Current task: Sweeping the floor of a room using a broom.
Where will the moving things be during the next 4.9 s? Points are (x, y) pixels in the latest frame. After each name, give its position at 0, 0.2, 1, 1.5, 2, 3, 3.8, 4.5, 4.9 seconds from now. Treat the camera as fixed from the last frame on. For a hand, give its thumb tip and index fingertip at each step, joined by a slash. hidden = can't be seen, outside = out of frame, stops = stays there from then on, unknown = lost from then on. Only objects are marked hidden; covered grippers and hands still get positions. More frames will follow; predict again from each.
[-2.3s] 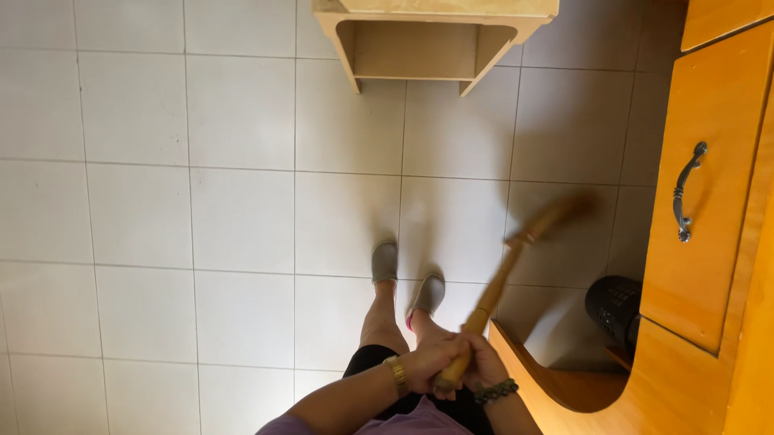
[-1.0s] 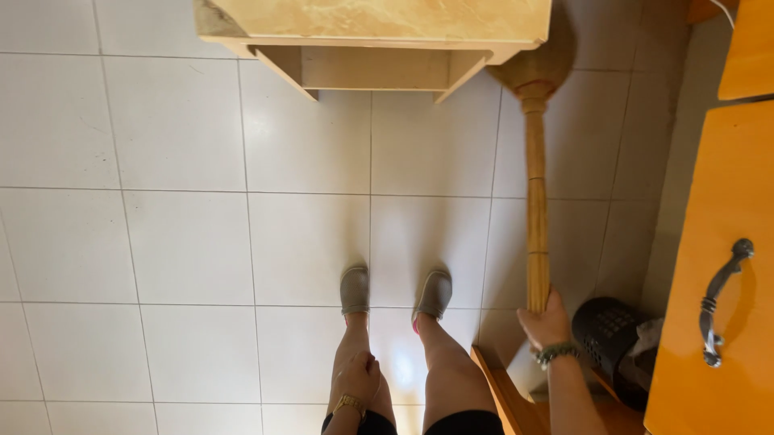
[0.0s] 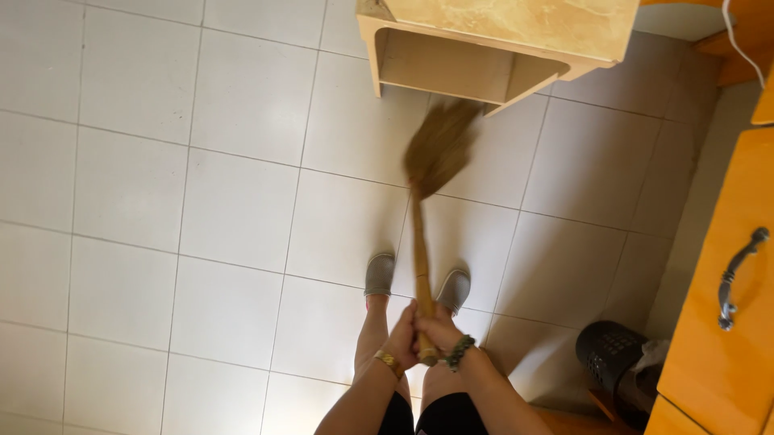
straw broom: (417, 217) (350, 215) (468, 329) (353, 268) (442, 322) (279, 2) outside (143, 51) (21, 93)
left hand: (412, 303)/(426, 323) (401, 299)/(421, 310) (452, 380)/(451, 355) (413, 391)/(401, 376) (415, 341)/(419, 335) (308, 77)/(309, 81) (221, 4)/(216, 20) (197, 79)/(205, 86) (130, 191)/(152, 190)
right hand: (416, 320)/(423, 307) (407, 320)/(400, 300) outside/(530, 418) outside (446, 374)/(443, 336) (317, 130)/(308, 101) outside (253, 23)/(234, 9) (122, 104)/(95, 81)

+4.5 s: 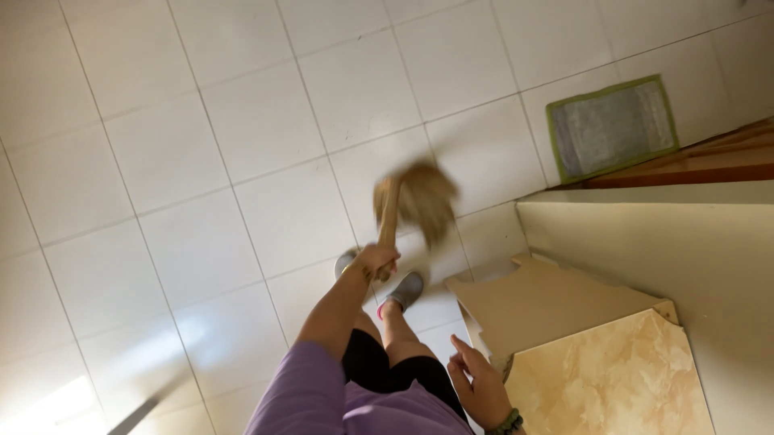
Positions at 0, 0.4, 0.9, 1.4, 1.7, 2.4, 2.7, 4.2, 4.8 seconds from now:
straw broom: (392, 208) (321, 179) (102, 310) (339, 140) (357, 59) (234, 172) (358, 62) outside outside
left hand: (394, 259)/(392, 260) (296, 302)/(301, 295) (157, 358)/(160, 363) (398, 166)/(390, 169) (364, 122)/(373, 132) (290, 196)/(299, 200) (396, 109)/(402, 117) (229, 27)/(245, 35) (14, 58)/(23, 76)
right hand: (451, 372)/(453, 341) (360, 329)/(364, 292) (287, 319)/(274, 291) (415, 164)/(406, 144) (414, 136)/(403, 116) (414, 144)/(397, 128) (412, 137)/(394, 118) (176, 27)/(161, 15) outside

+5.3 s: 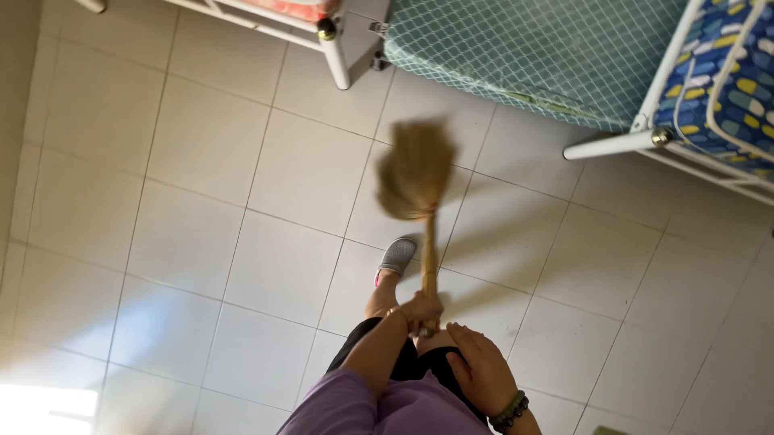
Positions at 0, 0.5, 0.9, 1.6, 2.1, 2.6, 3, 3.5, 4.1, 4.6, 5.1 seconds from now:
straw broom: (429, 224) (389, 125) (549, 184) (473, 269) (679, 298) (672, 256) (733, 206) outside outside (772, 213) outside
left hand: (433, 307)/(428, 305) (364, 208)/(358, 211) (483, 242)/(477, 231) (472, 325)/(476, 342) (587, 343)/(572, 321) (626, 307)/(614, 309) (652, 261)/(634, 250) (738, 268)/(720, 265) (744, 311)/(737, 313) (726, 285)/(708, 284) outside/(768, 308)
right hand: (450, 359)/(448, 328) (474, 346)/(478, 317) (488, 371)/(495, 345) outside/(567, 425) outside (619, 412)/(627, 392) (705, 355)/(710, 339) (724, 363)/(731, 347) outside outside outside

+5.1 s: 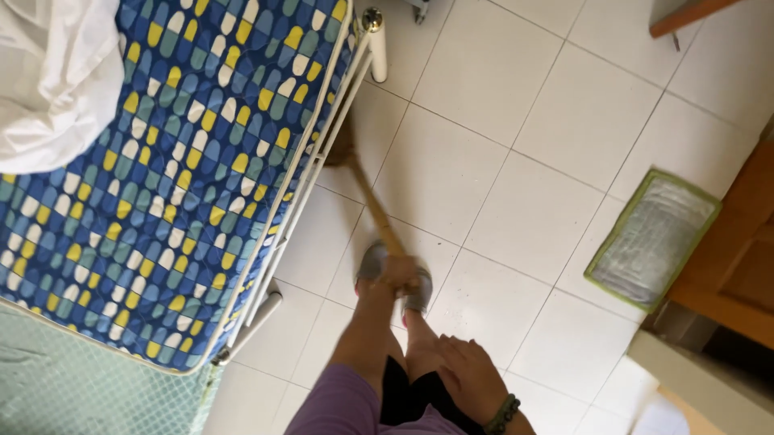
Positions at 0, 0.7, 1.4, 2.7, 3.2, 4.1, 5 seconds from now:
straw broom: (363, 184) (366, 198) (488, 402) outside (418, 286) (412, 247) outside
left hand: (412, 264)/(405, 263) (359, 314)/(349, 316) outside outside (383, 292)/(379, 296) (349, 319)/(347, 322) outside
right hand: (443, 376)/(437, 344) (405, 427)/(412, 396) outside outside outside outside outside

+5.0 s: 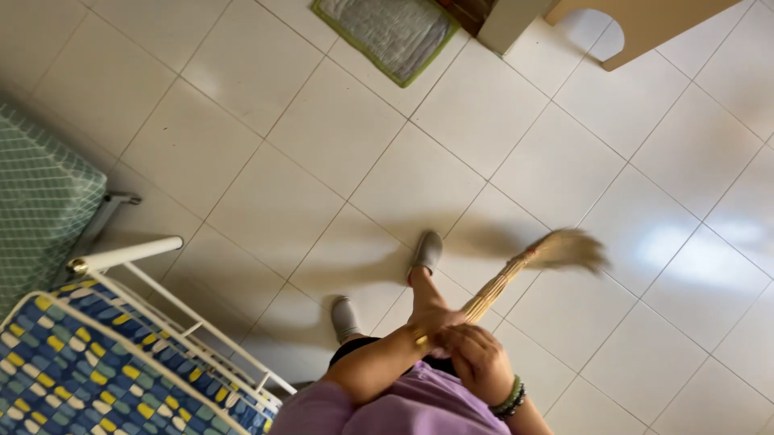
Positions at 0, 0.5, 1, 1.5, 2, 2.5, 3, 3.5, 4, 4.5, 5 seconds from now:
straw broom: (514, 268) (367, 117) (606, 193) outside outside outside outside outside outside outside outside
left hand: (451, 299)/(453, 297) (392, 200)/(390, 217) (625, 240)/(630, 244) outside outside outside outside outside (725, 27)/(698, 31) outside (687, 21)/(642, 17)
right hand: (449, 347)/(444, 334) (539, 262)/(530, 249) outside outside outside outside outside outside outside outside outside

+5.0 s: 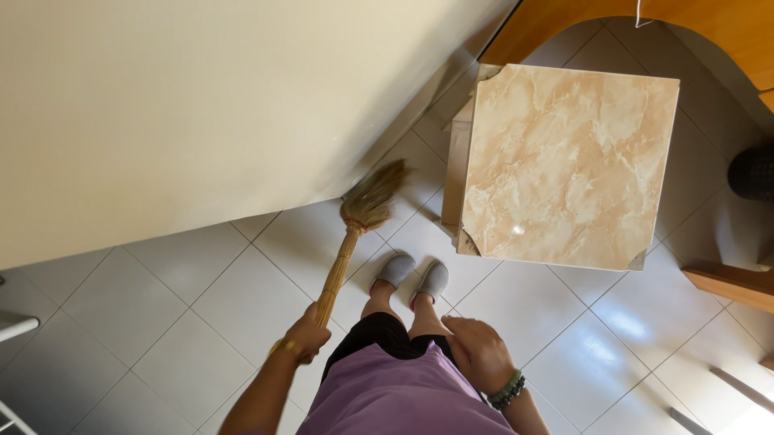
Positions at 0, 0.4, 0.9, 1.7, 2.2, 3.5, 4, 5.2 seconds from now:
straw broom: (348, 244) (392, 188) (311, 285) (329, 333) (316, 377) outside outside (61, 284)
left hand: (319, 336)/(319, 301) (349, 273)/(362, 276) (304, 320)/(308, 319) (330, 368)/(329, 361) outside outside outside (81, 324)/(61, 321)
right hand: (449, 338)/(444, 322) (418, 353)/(409, 334) (433, 407)/(422, 393) outside outside outside outside (119, 314)/(109, 312)

